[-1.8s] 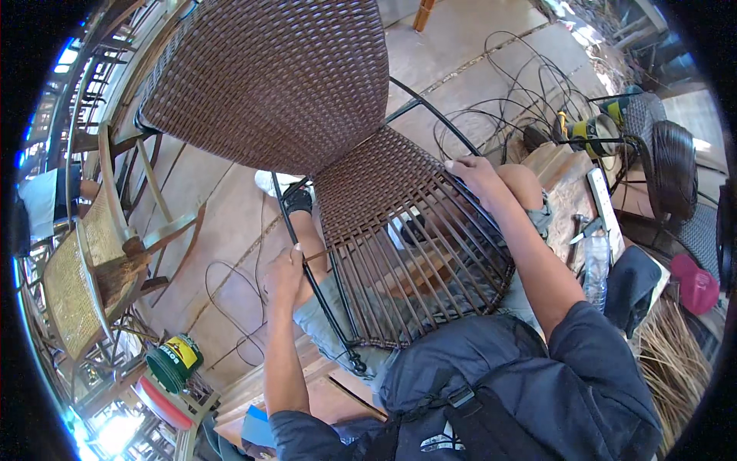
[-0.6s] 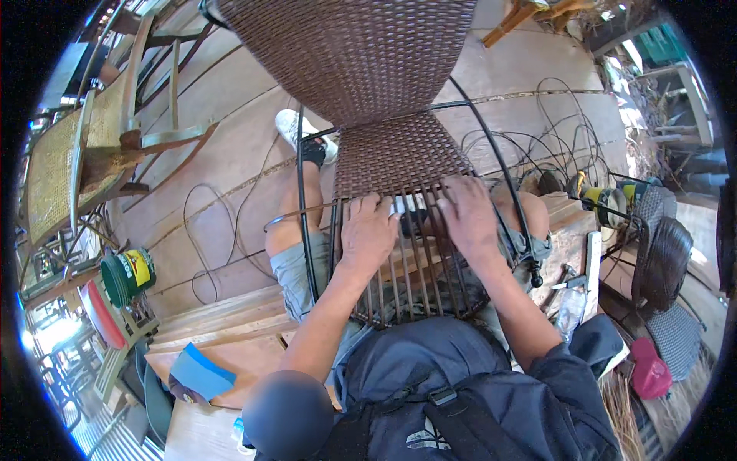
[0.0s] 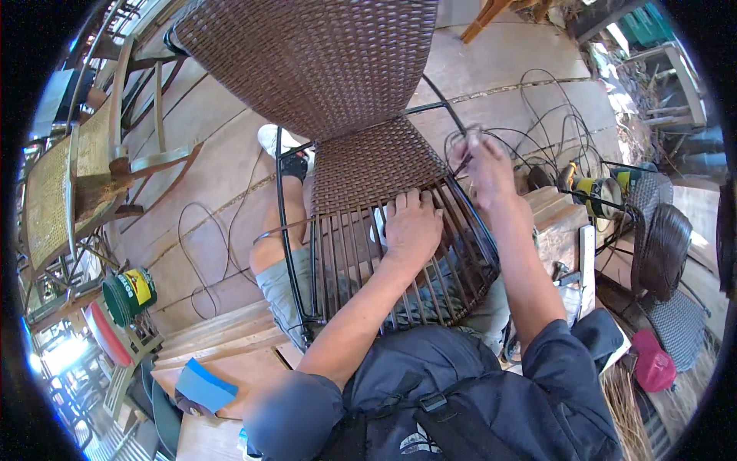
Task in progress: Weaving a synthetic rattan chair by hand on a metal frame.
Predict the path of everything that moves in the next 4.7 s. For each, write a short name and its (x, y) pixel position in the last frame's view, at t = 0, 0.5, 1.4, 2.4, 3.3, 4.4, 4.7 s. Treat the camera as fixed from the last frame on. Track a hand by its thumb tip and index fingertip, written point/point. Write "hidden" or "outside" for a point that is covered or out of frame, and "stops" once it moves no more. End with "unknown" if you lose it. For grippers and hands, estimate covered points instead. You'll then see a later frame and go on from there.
long brown synthetic rattan strand: (466, 156) (533, 118) (512, 97) (488, 158) (360, 194) (342, 189) (381, 186)
left hand: (438, 215)/(426, 197) (413, 188)/(417, 177) (224, 237)/(231, 237) (140, 307)/(140, 292) (303, 211)/(311, 188) (128, 321)/(126, 314) (252, 230)/(255, 218)

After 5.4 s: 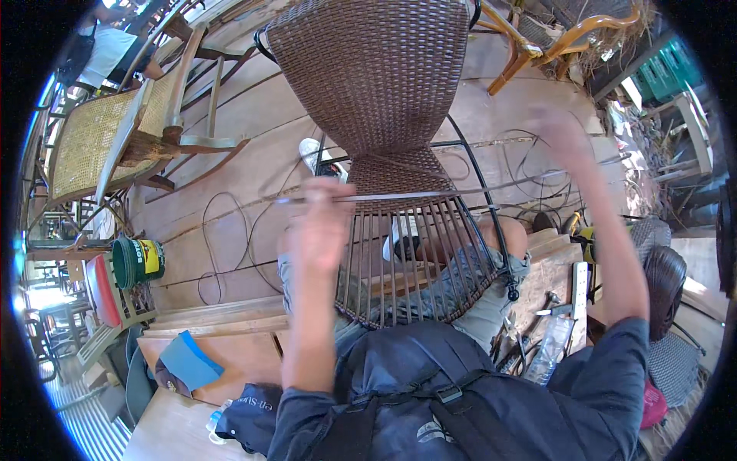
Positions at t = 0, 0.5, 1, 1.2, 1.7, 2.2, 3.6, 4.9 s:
long brown synthetic rattan strand: (426, 194) (386, 161) (389, 171) (405, 158) (394, 155) (410, 177) (461, 239) (506, 252)
left hand: (308, 194)/(316, 186) (181, 236)/(183, 224) (219, 187)/(225, 175) (167, 231)/(170, 219) (244, 177)/(253, 166) (386, 169)/(392, 163) (451, 233)/(449, 224) (462, 269)/(448, 265)
right hand: (543, 136)/(538, 123) (601, 140)/(601, 141) (517, 172)/(517, 169) (608, 144)/(610, 150) (511, 171)/(506, 163) (450, 176)/(446, 162) (468, 245)/(472, 246) (547, 262)/(544, 257)

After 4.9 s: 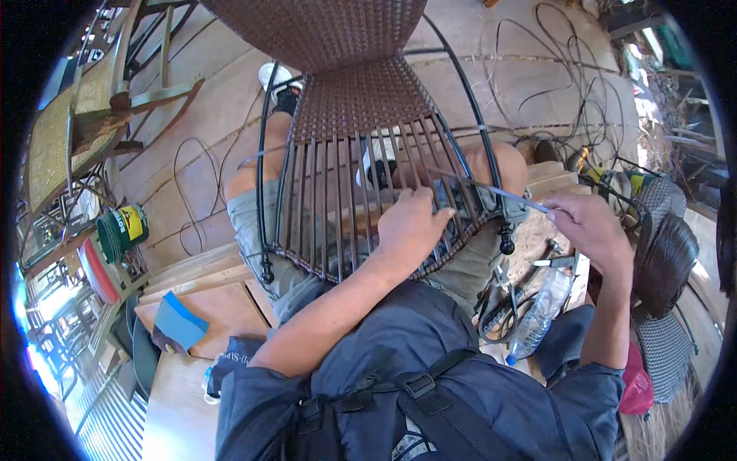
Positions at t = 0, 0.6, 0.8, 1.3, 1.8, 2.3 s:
long brown synthetic rattan strand: (501, 192) (479, 190) (476, 191) (458, 188) (430, 189) (422, 191)
left hand: (444, 208)/(426, 201) (422, 220)/(401, 207) (421, 213)/(397, 205) (393, 216)/(371, 207) (348, 218)/(331, 217) (313, 219)/(296, 221)
right hand: (555, 214)/(551, 205) (541, 205)/(538, 197) (540, 200)/(541, 196) (523, 192)/(525, 191) (500, 191)/(504, 190) (521, 192)/(525, 191)

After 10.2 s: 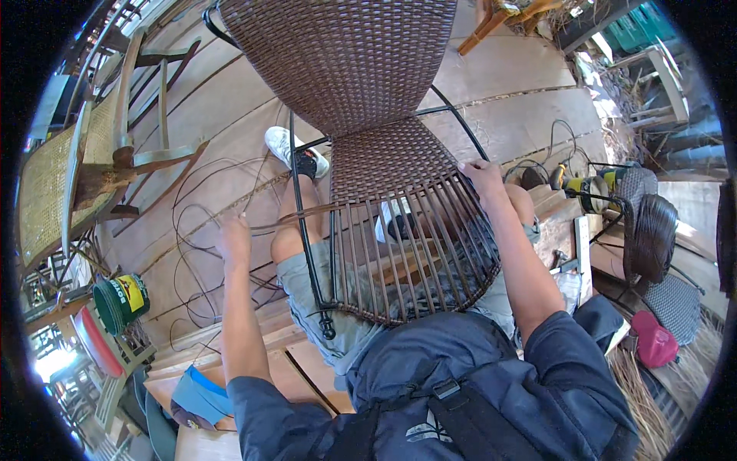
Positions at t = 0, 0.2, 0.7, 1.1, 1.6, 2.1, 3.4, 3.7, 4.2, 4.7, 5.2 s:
brown woven chair with black metal frame: (375, 144) (375, 144) (375, 144) (375, 144) (375, 144) (375, 144) (432, 119) (473, 106) (431, 98) (300, 34) (455, 33)
long brown synthetic rattan strand: (276, 224) (295, 215) (300, 212) (231, 241) stops
left hand: (243, 213)/(239, 221) (283, 200)/(275, 199) (297, 193)/(288, 199) (351, 213)/(343, 200) (404, 224)/(389, 202) (346, 217)/(338, 208) (352, 251)/(343, 250) (454, 243)/(426, 210) (363, 258)/(370, 259) (90, 134)/(102, 119) (155, 31)/(200, 44)
right hand: (460, 166)/(460, 167) (456, 162)/(455, 167) (457, 166)/(454, 172) (440, 208)/(440, 192) (426, 216)/(423, 191) (399, 233)/(398, 209) (568, 191)/(566, 180) (620, 141)/(608, 130) (642, 145)/(631, 135) unknown

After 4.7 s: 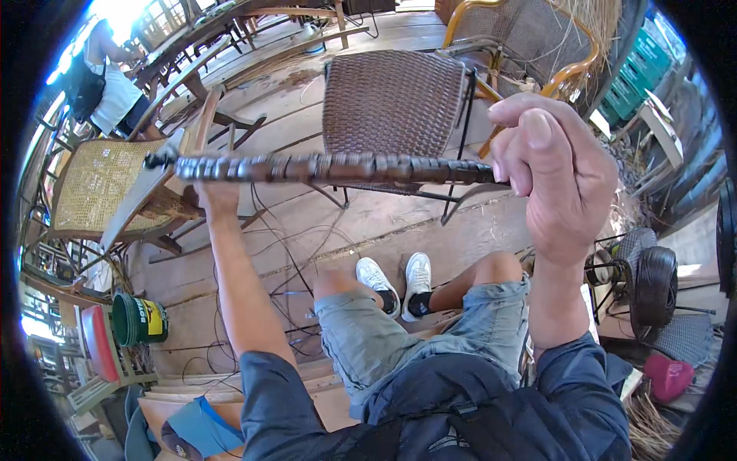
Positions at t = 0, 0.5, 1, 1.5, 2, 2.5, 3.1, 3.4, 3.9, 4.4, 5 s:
brown woven chair with black metal frame: (380, 150) (460, 151) (455, 146) (467, 161) (461, 137) (426, 99) (417, 110) (416, 101) (414, 106) stops
long brown synthetic rattan strand: (288, 300) (288, 300) (288, 300) (288, 300) (288, 300) (288, 300) (288, 300) (300, 229) (277, 254) (288, 58) (335, 75)
left hand: (196, 160)/(209, 154) (290, 116)/(318, 137) (296, 170)/(316, 172) (304, 228)/(330, 228) (203, 170)/(251, 192) (253, 64)/(269, 75) (326, 134)/(323, 126) (310, 109)/(315, 108) (125, 418)/(88, 361) (371, 100)/(324, 78) (405, 109)/(362, 75)
right hand: (549, 122)/(505, 116) (643, 97)/(624, 91) (572, 160)/(554, 151) (545, 182)/(519, 183) (560, 165)/(526, 184) (549, 118)/(523, 142) (544, 111)/(535, 128) (524, 88)/(523, 81) (306, 133)/(286, 119) (285, 11)/(289, 8) outside

